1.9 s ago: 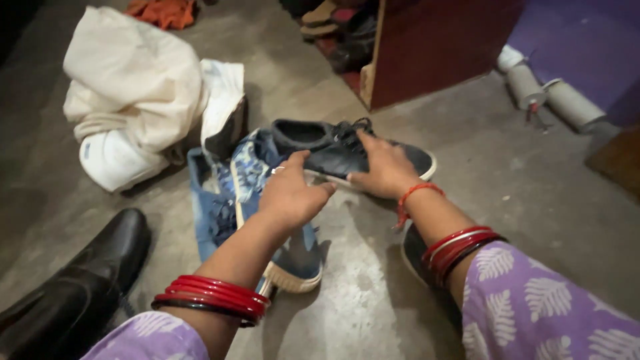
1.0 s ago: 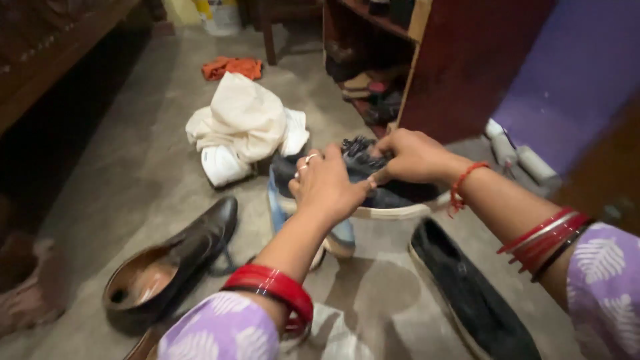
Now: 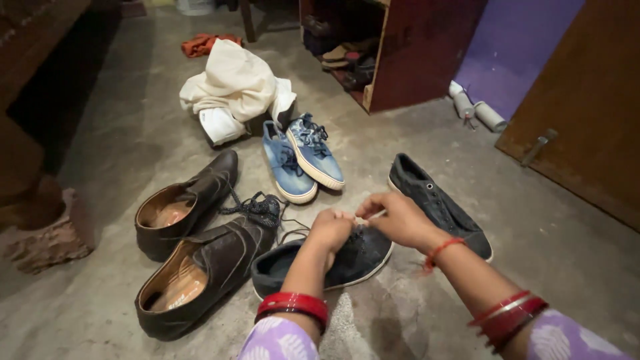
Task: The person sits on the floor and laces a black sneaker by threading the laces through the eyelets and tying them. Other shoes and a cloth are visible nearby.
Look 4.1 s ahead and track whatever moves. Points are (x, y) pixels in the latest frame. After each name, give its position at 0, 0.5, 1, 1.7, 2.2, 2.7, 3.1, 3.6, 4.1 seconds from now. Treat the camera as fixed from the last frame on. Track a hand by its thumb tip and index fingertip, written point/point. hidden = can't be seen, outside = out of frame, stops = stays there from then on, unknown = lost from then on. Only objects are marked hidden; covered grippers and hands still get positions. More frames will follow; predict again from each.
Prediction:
black sneaker with white sole: (335, 262) (334, 271) (330, 276) (332, 272) (330, 279) (328, 282) (329, 278) (328, 287) (326, 278)
black speckled shoelace: (357, 229) (336, 251) (334, 252) (338, 242) (331, 234) (332, 239) (343, 236) (333, 251) (337, 238)
left hand: (354, 223)/(354, 224) (341, 188)/(334, 189) (328, 227)/(329, 224) (330, 255)/(325, 239) (330, 254)/(328, 245) (329, 257)/(328, 243) (330, 260)/(325, 244) (329, 248)/(317, 250) (343, 234)/(341, 237)
right hand: (370, 222)/(363, 215) (358, 207)/(353, 204) (349, 259)/(350, 262) (338, 214)/(335, 214) (359, 213)/(359, 202) (341, 247)/(347, 251) (362, 187)/(363, 197) (346, 251)/(339, 245) (328, 265)/(329, 261)

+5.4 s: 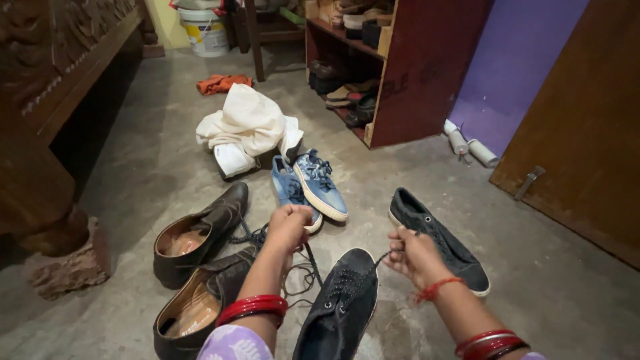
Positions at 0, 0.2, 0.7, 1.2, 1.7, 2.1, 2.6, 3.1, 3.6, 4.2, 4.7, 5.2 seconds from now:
black sneaker with white sole: (340, 305) (340, 305) (340, 305) (336, 307) (341, 308) (340, 271) (369, 121) (365, 90) (361, 130) (353, 166) (348, 163) (344, 160)
black speckled shoelace: (346, 282) (347, 286) (348, 287) (342, 280) (341, 280) (346, 257) (370, 108) (367, 89) (362, 130) (345, 155) (337, 153) (354, 141)
left hand: (308, 213)/(310, 213) (301, 210)/(286, 197) (327, 247)/(324, 251) (337, 275)/(340, 275) (340, 305)/(333, 301) (335, 250)/(330, 250) (363, 88)/(350, 86) (348, 54)/(340, 54) (352, 104)/(341, 99) (335, 146)/(339, 147) (326, 149)/(334, 138) (347, 128)/(335, 127)
right hand: (403, 230)/(392, 239) (421, 212)/(411, 218) (382, 232)/(375, 238) (347, 303)/(350, 290) (346, 286)/(354, 285) (353, 240)/(354, 239) (370, 67)/(380, 70) (377, 56)/(371, 50) (366, 102)/(370, 110) (350, 151)/(361, 152) (341, 145)/(354, 147) (346, 117)/(356, 142)

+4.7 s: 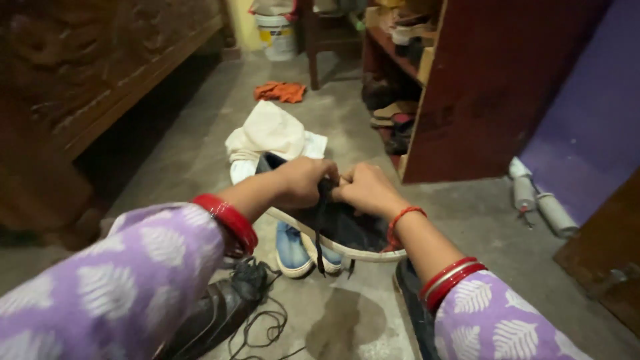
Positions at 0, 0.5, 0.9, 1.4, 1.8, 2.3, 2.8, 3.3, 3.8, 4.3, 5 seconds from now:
black sneaker with white sole: (330, 220) (327, 217) (333, 214) (334, 217) (318, 222) (284, 250) (237, 287) outside outside outside outside
black speckled shoelace: (324, 205) (346, 194) (347, 205) (334, 188) (305, 175) (255, 210) (142, 261) outside outside outside outside
left hand: (317, 196)/(333, 182) (344, 176)/(336, 169) (359, 173)/(352, 165) (335, 152)/(335, 162) (304, 160)/(313, 188) (231, 169)/(245, 175) (119, 232)/(131, 244) outside outside outside outside
right hand: (331, 195)/(349, 199) (338, 165)/(352, 192) (348, 200)/(367, 198) (333, 205)/(359, 201) (312, 212)/(322, 207) (283, 238)/(285, 230) (228, 264)/(232, 249) outside/(154, 345) outside outside outside

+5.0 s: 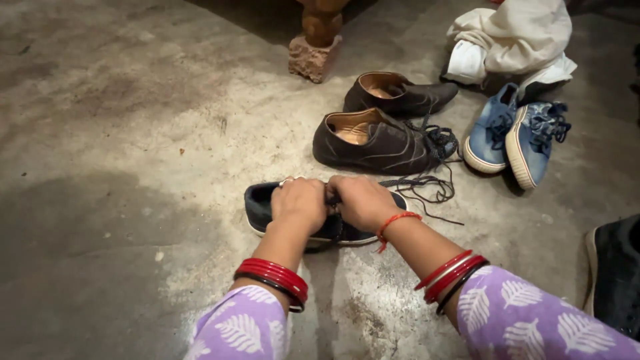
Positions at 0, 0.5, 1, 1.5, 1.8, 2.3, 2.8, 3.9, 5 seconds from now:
black sneaker with white sole: (326, 218) (322, 222) (320, 222) (342, 226) (341, 229) (341, 227) (336, 227) (338, 226) (334, 234)
black speckled shoelace: (335, 210) (332, 206) (326, 215) (336, 217) (333, 223) (341, 209) (340, 211) (350, 201) (347, 201)
left hand: (327, 207)/(317, 198) (319, 197)/(313, 197) (308, 206)/(312, 204) (317, 208)/(324, 203) (318, 206)/(324, 201) (319, 208)/(325, 204) (316, 205)/(325, 200) stops
right hand: (340, 207)/(334, 194) (338, 198)/(333, 194) (329, 204)/(329, 207) (334, 210)/(324, 213) (331, 212)/(329, 207) (333, 197)/(324, 187) (338, 202)/(333, 199) (369, 174)/(362, 171) (361, 135)/(352, 144)

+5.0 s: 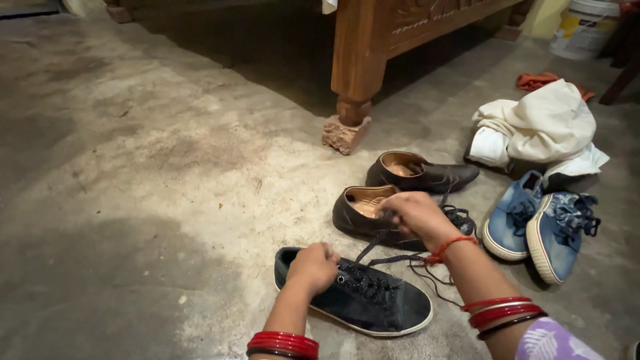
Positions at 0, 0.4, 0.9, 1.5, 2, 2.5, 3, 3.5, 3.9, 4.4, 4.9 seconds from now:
black sneaker with white sole: (353, 294) (349, 295) (339, 295) (341, 297) (340, 298) (338, 289) (347, 294) (348, 288) (347, 287) (337, 277) (347, 279)
black speckled shoelace: (368, 262) (360, 267) (348, 266) (346, 256) (320, 256) (338, 268) (344, 264) (349, 264) (343, 262) (347, 260) (344, 253)
left hand: (335, 261)/(332, 262) (332, 272)/(325, 270) (322, 270)/(321, 259) (337, 262)/(330, 264) (267, 186)/(289, 209) (299, 250)/(283, 247) (338, 264)/(321, 266) (329, 256)/(322, 263) (333, 259)/(330, 273) (321, 248)/(318, 257) (333, 243)/(331, 253)
right hand: (385, 201)/(377, 208) (363, 225)/(359, 212) (362, 272)/(349, 256) (356, 258)/(353, 246) (374, 266)/(369, 260) (351, 264)/(355, 262) (358, 269)/(360, 268) (375, 277)/(378, 278) (354, 270)/(355, 259) (380, 269)/(388, 267) (354, 262)/(353, 252)

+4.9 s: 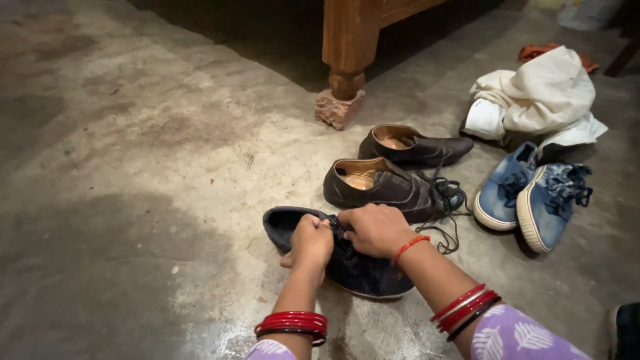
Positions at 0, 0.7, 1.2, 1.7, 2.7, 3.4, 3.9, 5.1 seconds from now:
black sneaker with white sole: (340, 255) (354, 212) (450, 212) (350, 215) (320, 265) (327, 277) (322, 283) (332, 283)
black speckled shoelace: (337, 230) (381, 206) (448, 163) (337, 164) (315, 240) (325, 251) (325, 275) (335, 262)
left hand: (326, 220)/(325, 231) (339, 171)/(333, 179) (431, 130)/(421, 146) (327, 144)/(324, 165) (303, 228)/(306, 234) (315, 235)/(316, 244) (293, 240)/(294, 240) (318, 241)/(319, 250)
right hand: (346, 238)/(346, 229) (412, 205)/(420, 198) (463, 179)/(474, 162) (341, 161)/(361, 181) (319, 250)/(330, 241) (330, 245)/(338, 238) (349, 266)/(363, 269) (346, 279)/(352, 263)

